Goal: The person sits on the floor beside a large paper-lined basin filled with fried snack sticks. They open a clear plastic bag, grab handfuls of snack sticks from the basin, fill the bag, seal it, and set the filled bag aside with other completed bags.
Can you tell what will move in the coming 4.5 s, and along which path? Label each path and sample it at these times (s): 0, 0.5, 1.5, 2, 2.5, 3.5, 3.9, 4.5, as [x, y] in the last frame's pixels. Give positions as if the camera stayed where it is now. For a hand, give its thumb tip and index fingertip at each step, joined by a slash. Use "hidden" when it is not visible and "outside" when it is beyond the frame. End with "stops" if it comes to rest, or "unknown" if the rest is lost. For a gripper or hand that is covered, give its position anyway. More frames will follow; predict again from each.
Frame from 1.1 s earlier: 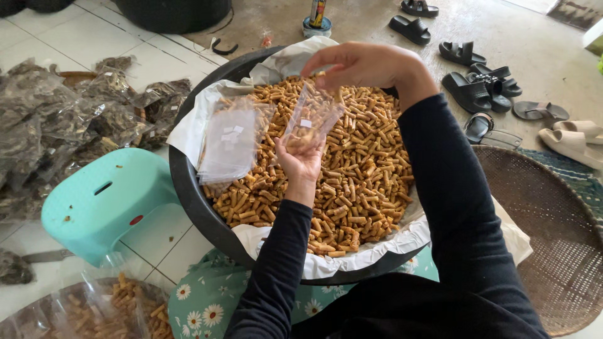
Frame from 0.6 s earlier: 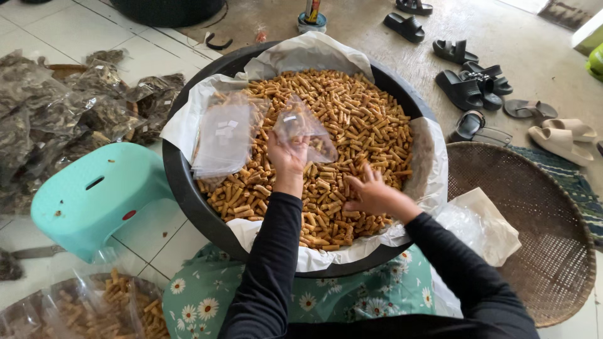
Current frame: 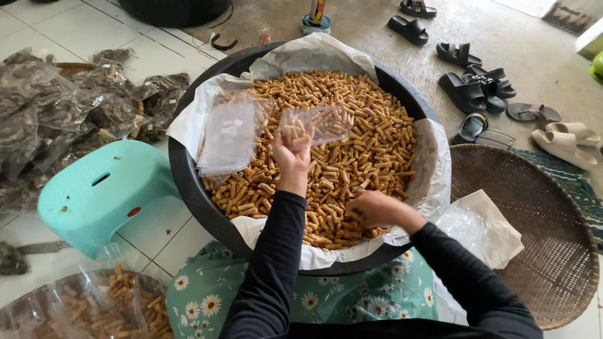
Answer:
clear plastic bag of snack sticks: [313, 126] [313, 118] [314, 120] [260, 168] outside outside hidden hidden
handful of fried snack sticks: [354, 209] [329, 103] hidden hidden hidden hidden hidden hidden
left hand: [274, 120]/[283, 117] [281, 130]/[293, 118] [275, 133]/[297, 117] [224, 169]/[234, 174] outside outside [250, 175]/[225, 155] [264, 84]/[265, 86]
right hand: [362, 217]/[356, 212] [334, 107]/[326, 90] [308, 156]/[305, 148] [292, 158]/[288, 133] [273, 160]/[271, 152] [298, 159]/[294, 148] [329, 144]/[329, 136] [330, 145]/[330, 134]

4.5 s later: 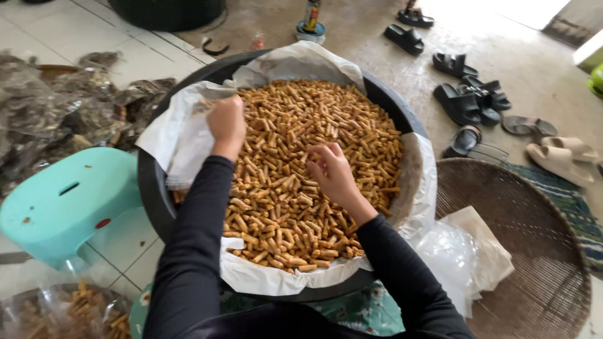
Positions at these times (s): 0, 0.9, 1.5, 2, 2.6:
empty clear plastic bag: [196, 143] [297, 135] [291, 118] [314, 130] [288, 145]
left hand: [242, 97]/[242, 99] [301, 147]/[299, 144] [323, 174]/[306, 154] [306, 156]/[313, 136] [279, 131]/[256, 106]
right hand: [310, 164]/[310, 152] [333, 149]/[327, 139] [314, 171]/[304, 152] [305, 165]/[304, 142] [296, 184]/[279, 160]

